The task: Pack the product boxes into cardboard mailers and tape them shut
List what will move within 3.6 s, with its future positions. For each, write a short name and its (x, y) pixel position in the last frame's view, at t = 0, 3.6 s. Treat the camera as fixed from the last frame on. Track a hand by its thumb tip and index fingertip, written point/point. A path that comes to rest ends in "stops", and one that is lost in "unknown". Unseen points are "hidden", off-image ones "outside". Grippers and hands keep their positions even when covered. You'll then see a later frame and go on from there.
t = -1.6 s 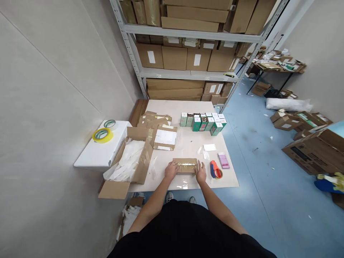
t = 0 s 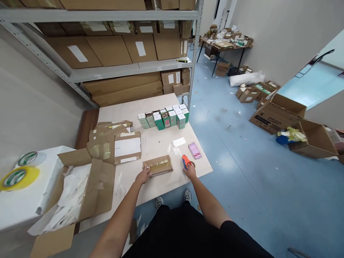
small brown cardboard mailer box: (158, 166) (151, 172)
orange and blue tape dispenser: (187, 163) (164, 167)
left hand: (150, 173)/(150, 167) (137, 155)/(140, 156)
right hand: (185, 168)/(186, 164) (162, 173)/(162, 169)

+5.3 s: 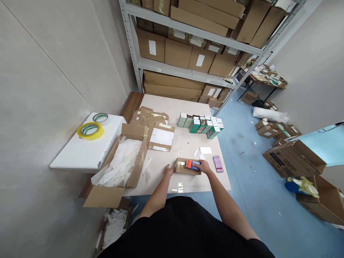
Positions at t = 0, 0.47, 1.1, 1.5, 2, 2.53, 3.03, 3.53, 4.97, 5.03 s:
small brown cardboard mailer box: (186, 167) (188, 167) (189, 166) (189, 165) (188, 166) (177, 164) (171, 163) hidden hidden hidden
orange and blue tape dispenser: (193, 165) (193, 165) (206, 166) (211, 168) (211, 169) (193, 163) (175, 160) (189, 164) (185, 162) (180, 161)
left hand: (179, 167)/(176, 163) (181, 176)/(184, 158) (181, 173)/(183, 157) (180, 173)/(182, 157) (179, 174)/(181, 156) (167, 172)/(164, 155) (168, 154)/(168, 153) unknown
right hand: (193, 165)/(196, 166) (192, 166)/(197, 167) (205, 166)/(210, 165) (211, 168)/(216, 168) (210, 168)/(214, 167) (193, 162)/(198, 163) (174, 160)/(180, 160) (190, 163)/(194, 165) (186, 162)/(191, 165) (181, 161)/(186, 164)

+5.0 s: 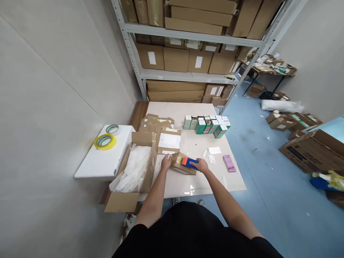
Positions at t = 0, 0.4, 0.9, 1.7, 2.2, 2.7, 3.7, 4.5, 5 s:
small brown cardboard mailer box: hidden (185, 167) (197, 168) (194, 167) (182, 163) (186, 163) (193, 163) stops
orange and blue tape dispenser: (190, 163) (185, 163) (210, 167) (218, 170) (189, 161) (190, 159) (212, 163) (219, 168) (220, 168)
right hand: (191, 162)/(196, 165) (185, 162)/(190, 162) (210, 167)/(216, 168) (218, 169)/(224, 171) (190, 160)/(195, 162) (190, 158)/(196, 158) (212, 162)/(217, 163) (221, 172)/(217, 167) (195, 162)/(199, 158)

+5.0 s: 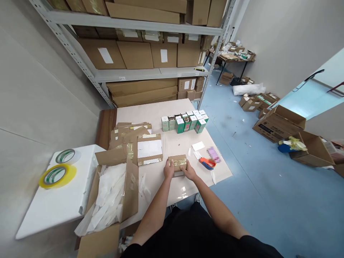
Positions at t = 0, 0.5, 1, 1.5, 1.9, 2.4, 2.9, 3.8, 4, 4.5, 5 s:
small brown cardboard mailer box: (178, 165) (179, 166) (181, 153) stops
white shipping label: (198, 146) (198, 146) (198, 146) (198, 145) (196, 148) (200, 142) (209, 141) (209, 140) (209, 140) (216, 136) (210, 138)
white shipping label: hidden hidden hidden hidden hidden hidden hidden hidden hidden (206, 135) (212, 145)
left hand: (172, 160)/(169, 158) (174, 160)/(167, 156) (177, 162)/(171, 154) (191, 148)/(189, 141) (191, 151)/(190, 147) (193, 147)/(193, 142) (208, 140)/(205, 140) (209, 141)/(204, 140) (211, 141)/(205, 140) (209, 137)/(206, 138) (204, 132)/(202, 132)
right hand: (181, 166)/(184, 160) (185, 154)/(186, 161) (191, 157)/(191, 155) (201, 143)/(202, 141) (199, 147)/(202, 144) (206, 141)/(205, 142) (219, 137)/(217, 140) (220, 138)/(218, 142) (222, 136)/(218, 138) (228, 134)/(224, 136) (221, 136)/(218, 134)

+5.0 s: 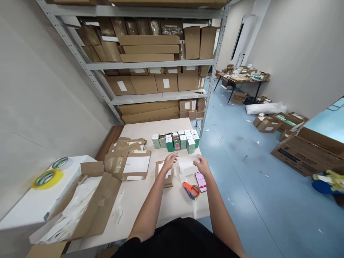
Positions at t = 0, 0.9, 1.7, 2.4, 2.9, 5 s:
white shipping label: (188, 162) (160, 161) (163, 171) (161, 172) (161, 171) hidden
white label backing paper: hidden hidden hidden hidden (165, 172) outside
left hand: (178, 156)/(179, 154) (166, 168)/(166, 168) (168, 169)/(169, 168) (165, 173)/(165, 168) (159, 170)/(162, 174) unknown
right hand: (193, 162)/(192, 159) (172, 168)/(171, 169) (170, 170)/(170, 172) (167, 174)/(166, 176) (164, 172)/(165, 168) outside

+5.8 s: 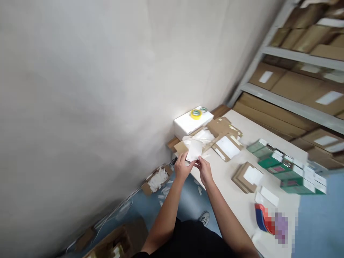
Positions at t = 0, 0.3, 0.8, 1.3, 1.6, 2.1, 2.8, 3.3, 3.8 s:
small brown cardboard mailer box: (248, 177) (248, 177) (248, 177) (248, 177) (248, 177) (248, 177) (248, 177) (247, 172) (245, 171)
white shipping label: (193, 150) (244, 154) (261, 166) (248, 170) (247, 171) (245, 171) (244, 171) (248, 173) (244, 170)
left hand: (193, 160)/(189, 151) (235, 170)/(232, 153) (253, 169)/(248, 164) (241, 170)/(240, 169) (240, 171)/(240, 169) (238, 172)/(238, 171) (237, 172)/(238, 171) (242, 175)/(246, 169) (238, 175)/(241, 167)
right hand: (198, 156)/(194, 158) (244, 161)/(238, 160) (261, 172)/(259, 179) (246, 176)/(253, 179) (245, 177)/(250, 180) (244, 178)/(248, 180) (242, 178)/(246, 179) (245, 180)/(254, 184) (246, 183)/(250, 184)

